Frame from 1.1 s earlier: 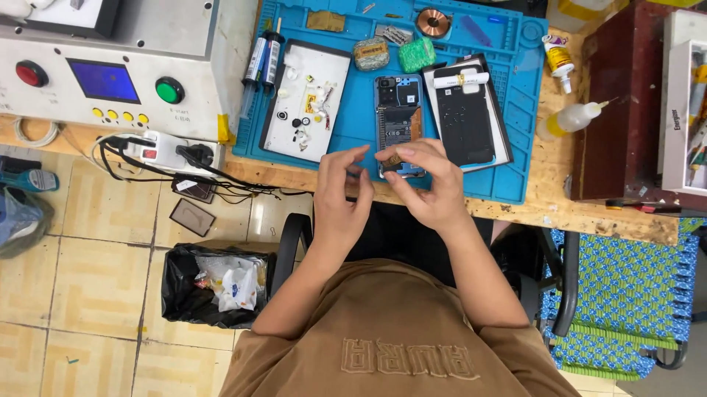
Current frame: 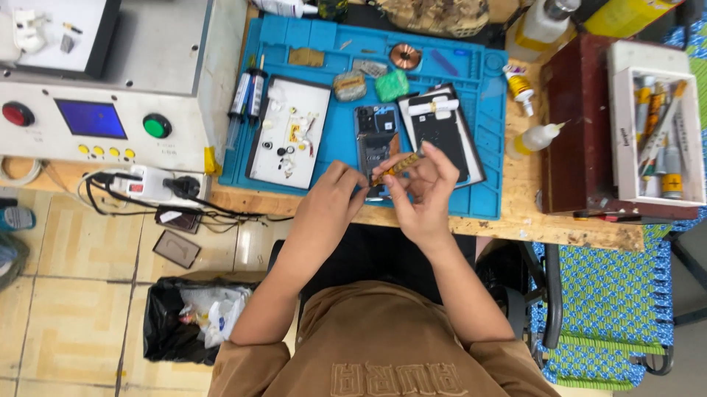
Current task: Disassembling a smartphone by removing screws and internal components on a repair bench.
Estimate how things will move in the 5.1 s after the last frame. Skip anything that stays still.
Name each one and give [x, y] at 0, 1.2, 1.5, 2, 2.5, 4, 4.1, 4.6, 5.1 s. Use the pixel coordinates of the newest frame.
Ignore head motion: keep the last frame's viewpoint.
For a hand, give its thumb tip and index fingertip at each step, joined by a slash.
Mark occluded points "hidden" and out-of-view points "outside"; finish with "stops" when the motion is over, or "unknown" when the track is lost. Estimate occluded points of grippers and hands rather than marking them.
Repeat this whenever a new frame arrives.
gold-handled precision screwdriver: [398, 167] [388, 172] [385, 173] hidden hidden hidden hidden [366, 183] [387, 170]
left hand: [365, 189]/[362, 187] [349, 180]/[350, 181] [344, 165]/[346, 167] [382, 104]/[378, 114] [447, 110]/[436, 117] [347, 226]/[340, 192] [343, 224]/[336, 192] [368, 232]/[337, 182] [360, 203]/[349, 182]
right hand: [389, 177]/[427, 140] [381, 185]/[407, 147] [379, 187]/[403, 151] [359, 194]/[366, 180] [366, 191]/[368, 182] [382, 206]/[375, 171] [379, 209]/[372, 170] [369, 206]/[370, 172] [382, 178]/[408, 146]

